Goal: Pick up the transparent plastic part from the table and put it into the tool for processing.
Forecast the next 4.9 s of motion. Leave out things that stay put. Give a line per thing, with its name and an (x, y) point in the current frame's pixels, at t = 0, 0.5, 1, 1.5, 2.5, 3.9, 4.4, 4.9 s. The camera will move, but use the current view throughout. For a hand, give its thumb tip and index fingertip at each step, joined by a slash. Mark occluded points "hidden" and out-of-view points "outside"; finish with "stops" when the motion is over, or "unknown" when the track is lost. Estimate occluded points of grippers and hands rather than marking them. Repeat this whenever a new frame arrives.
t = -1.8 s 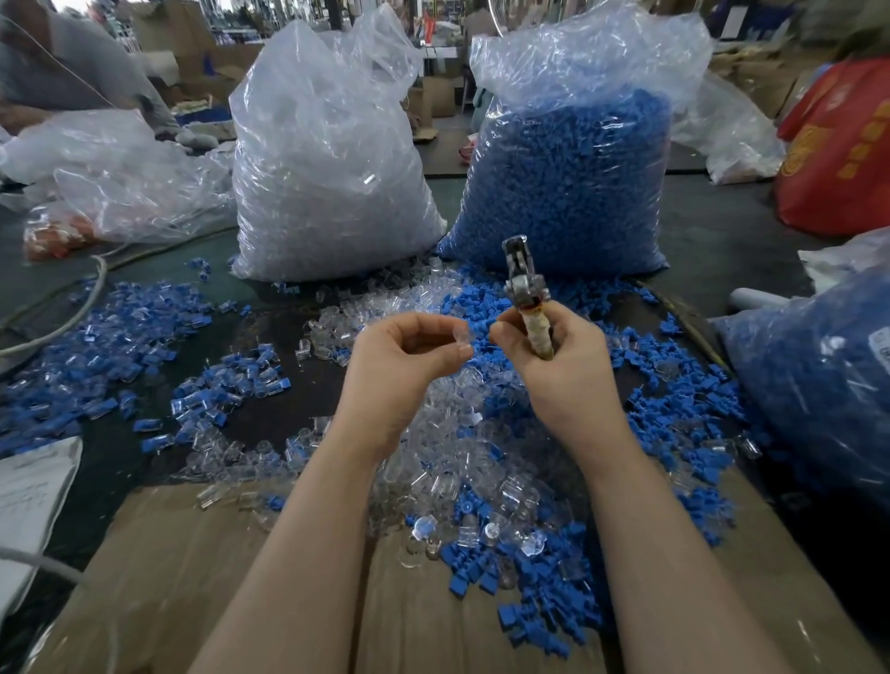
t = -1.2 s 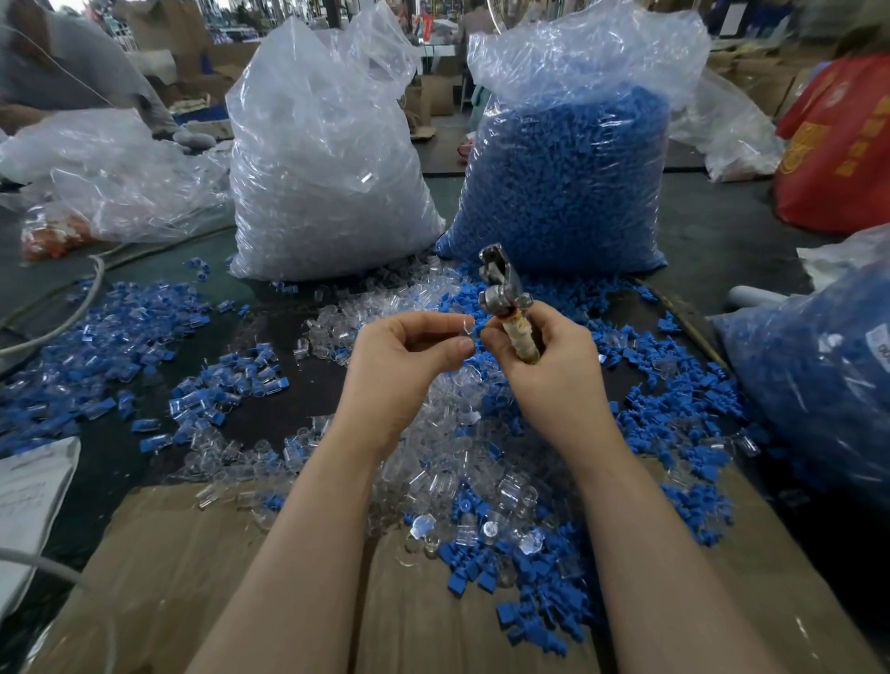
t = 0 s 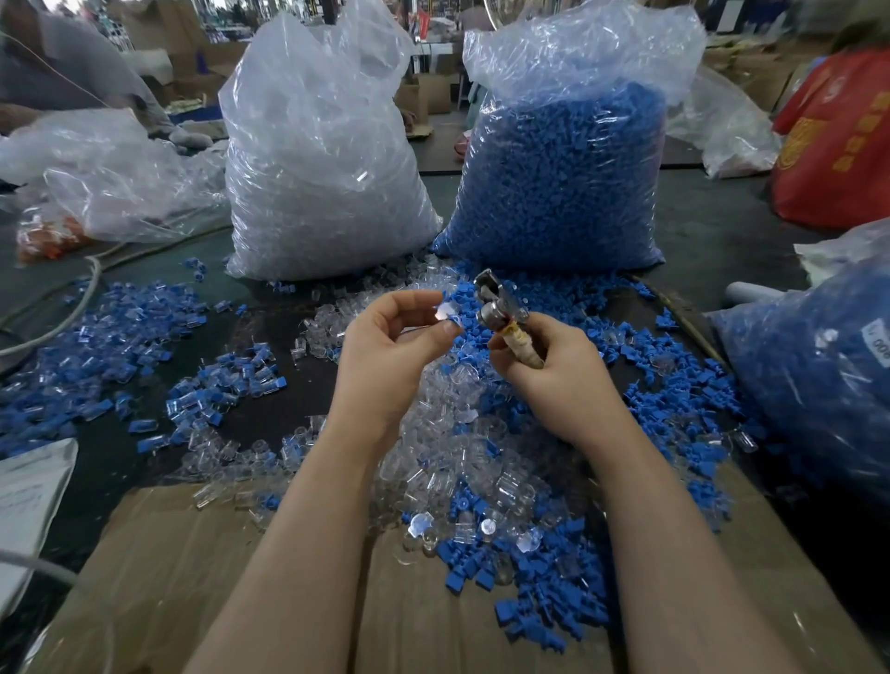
metal pliers with taped handle: (505, 321) (490, 344) (488, 347) (489, 347) (529, 322) (563, 352) (562, 325) (535, 295)
small transparent plastic part: (446, 313) (448, 316) (449, 319) (450, 319) (336, 310) hidden hidden hidden
small transparent plastic part: hidden hidden hidden hidden hidden hidden (402, 353) (446, 318)
left hand: (456, 330)/(446, 299) (450, 333)/(440, 300) (452, 339)/(439, 303) (451, 337)/(439, 302) (333, 312)/(344, 310) (405, 376)/(397, 365) (402, 344)/(400, 345) (442, 315)/(445, 310)
right hand: (491, 349)/(493, 347) (484, 374)/(488, 366) (486, 379)/(485, 371) (488, 379)/(486, 376) (526, 345)/(533, 342) (576, 383)/(585, 378) (559, 341)/(571, 353) (502, 321)/(502, 310)

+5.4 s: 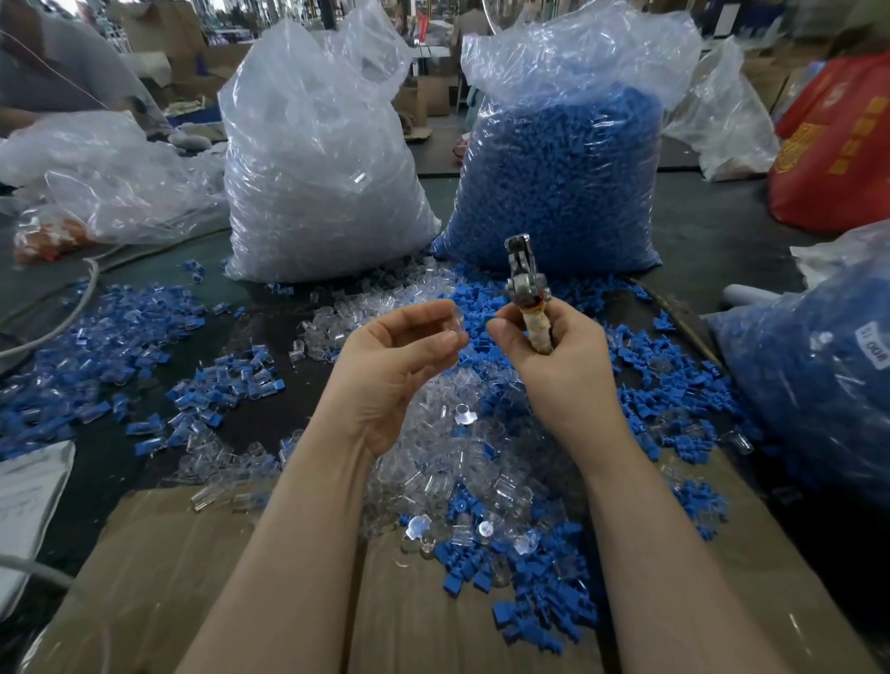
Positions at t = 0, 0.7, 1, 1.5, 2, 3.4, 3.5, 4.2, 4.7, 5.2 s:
metal pliers with taped handle: (528, 293) (509, 304) (505, 306) (512, 306) (493, 339) (491, 343) (492, 341) (491, 343) (484, 342) (588, 317)
small transparent plastic part: (456, 325) (464, 331) (465, 328) (453, 314) (456, 313) (449, 311) (425, 304) hidden hidden hidden
left hand: (458, 342)/(454, 310) (475, 344)/(470, 318) (475, 341)/(467, 317) (462, 331)/(454, 303) (457, 330)/(449, 302) (460, 327)/(451, 295) (423, 320)/(420, 294) (261, 300)/(293, 311) (470, 341)/(451, 317) (397, 344)/(354, 350)
right hand: (486, 320)/(496, 325) (478, 331)/(485, 337) (476, 334)/(481, 334) (486, 329)/(488, 333) (481, 365)/(485, 360) (500, 375)/(491, 361) (502, 374)/(496, 361) (498, 372)/(502, 366) (498, 384)/(497, 341) (598, 375)/(649, 359)

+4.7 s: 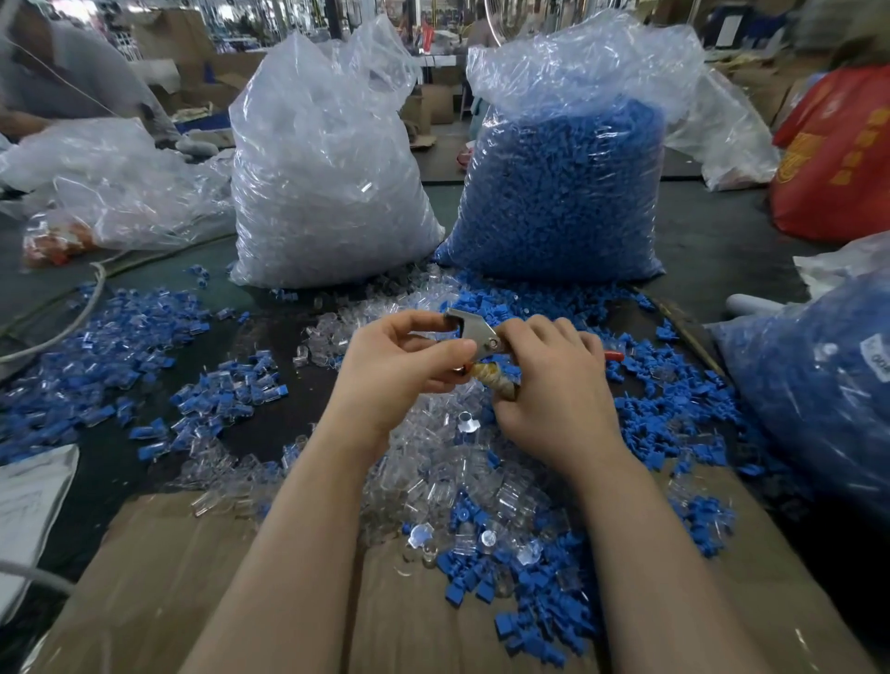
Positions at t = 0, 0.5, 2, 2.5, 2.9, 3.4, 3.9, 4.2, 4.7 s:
metal pliers with taped handle: (487, 350) (591, 326) (510, 287) (506, 281) (511, 275) (495, 283) (489, 284) (493, 280) (509, 282)
small transparent plastic part: hidden hidden (449, 347) (457, 339) (457, 334) (472, 341) (469, 335) (471, 333) (453, 322)
left hand: (473, 349)/(455, 325) (400, 351)/(358, 357) (456, 358)/(456, 334) (462, 341)/(462, 330) (455, 341)/(455, 326) (466, 345)/(473, 333) (470, 345)/(472, 326) (474, 344)/(473, 322) (456, 334)/(454, 311)
right hand: (500, 392)/(500, 349) (601, 384)/(652, 368) (500, 344)/(503, 338) (491, 341)/(500, 332) (489, 336)/(499, 323) (480, 341)/(497, 333) (483, 342)/(485, 329) (484, 339)/(488, 327) (491, 342)/(497, 335)

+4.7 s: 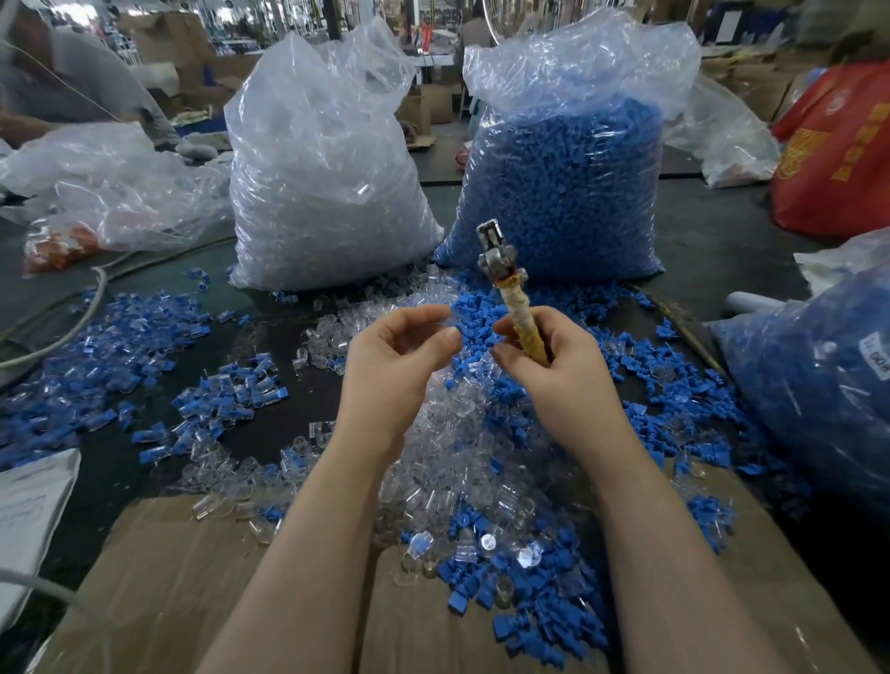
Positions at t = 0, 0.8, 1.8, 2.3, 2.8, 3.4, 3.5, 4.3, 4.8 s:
metal pliers with taped handle: (508, 283) (477, 342) (503, 329) (547, 339) (531, 357) (532, 340) (536, 326) (526, 292) (497, 300)
small transparent plastic part: (452, 324) (426, 309) (356, 314) hidden hidden hidden hidden hidden hidden
left hand: (456, 336)/(453, 313) (432, 323)/(416, 296) (356, 317)/(364, 312) (209, 378)/(234, 358) (408, 381)/(418, 361) (414, 375)/(415, 388) (412, 367)/(409, 381) (445, 375)/(424, 388) (480, 380)/(457, 383)
right hand: (490, 343)/(497, 337) (487, 401)/(495, 379) (519, 378)/(519, 352) (574, 381)/(582, 383) (556, 393)/(568, 387) (552, 377)/(564, 383) (543, 366)/(558, 372) (512, 346)/(501, 338) (480, 356)/(481, 355)

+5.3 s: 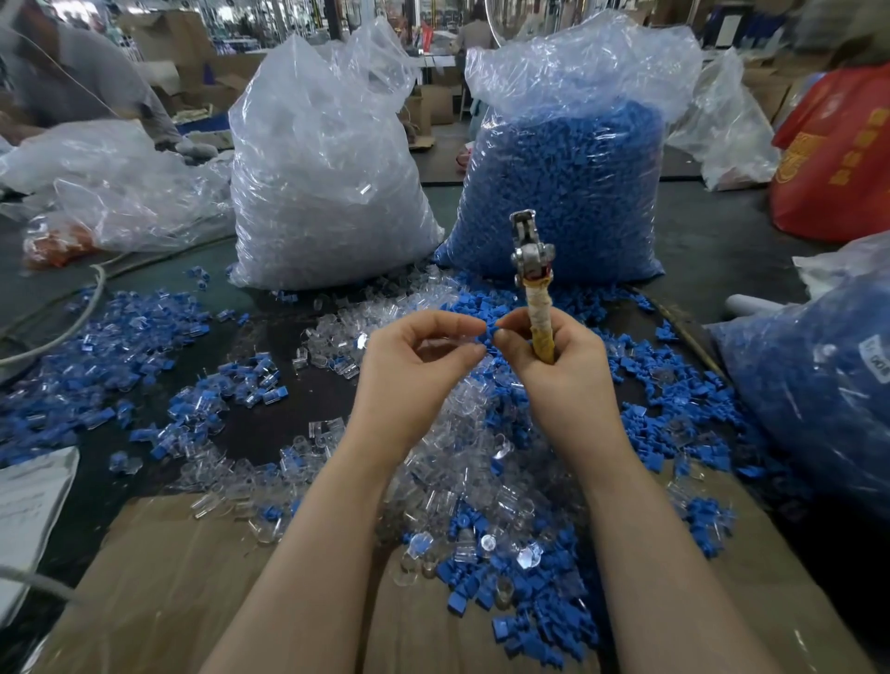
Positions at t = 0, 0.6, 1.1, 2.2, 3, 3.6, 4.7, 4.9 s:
metal pliers with taped handle: (535, 282) (536, 281) (523, 285) (498, 294) (503, 302) (495, 305) (484, 345) (484, 347)
small transparent plastic part: (474, 341) (466, 335) (464, 331) (465, 331) (463, 335) (472, 345) (437, 319) (442, 322)
left hand: (483, 350)/(485, 329) (484, 350)/(478, 322) (481, 351)/(469, 322) (471, 343)/(466, 323) (468, 348)/(461, 335) (474, 355)/(470, 344) (443, 326)/(433, 318) (441, 330)/(436, 318)
right hand: (492, 329)/(497, 331) (491, 325)/(499, 332) (484, 330)/(494, 335) (477, 336)/(477, 338) (485, 349)/(493, 354) (477, 351)/(483, 354) (489, 398)/(493, 381) (490, 400)/(494, 384)

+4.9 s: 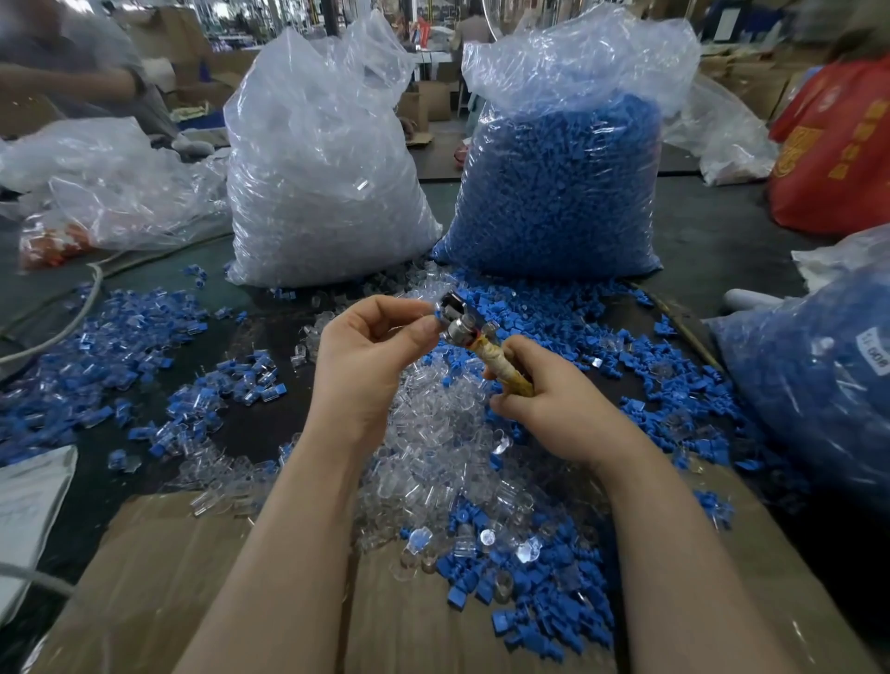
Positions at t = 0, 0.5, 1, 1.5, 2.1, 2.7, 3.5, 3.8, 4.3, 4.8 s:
metal pliers with taped handle: (481, 342) (476, 345) (538, 317) (536, 355) (528, 358) (526, 355) (513, 286) (523, 281) (503, 289) (504, 289)
small transparent plastic part: (438, 317) (435, 320) (250, 349) hidden hidden hidden hidden hidden hidden hidden
left hand: (437, 325)/(432, 313) (438, 326)/(428, 314) (243, 340)/(254, 338) (283, 325)/(292, 326) (371, 387)/(386, 373) (387, 383)/(385, 382) (445, 340)/(450, 327) (446, 337)/(451, 319) (458, 330)/(462, 323) (460, 344)/(461, 323)
right hand: (487, 395)/(491, 379) (498, 394)/(497, 385) (556, 351)/(557, 341) (565, 389)/(575, 383) (558, 391)/(567, 387) (553, 384)/(566, 384) (479, 328)/(488, 339) (481, 326)/(486, 331) (472, 327)/(480, 336) (473, 330)/(477, 330)

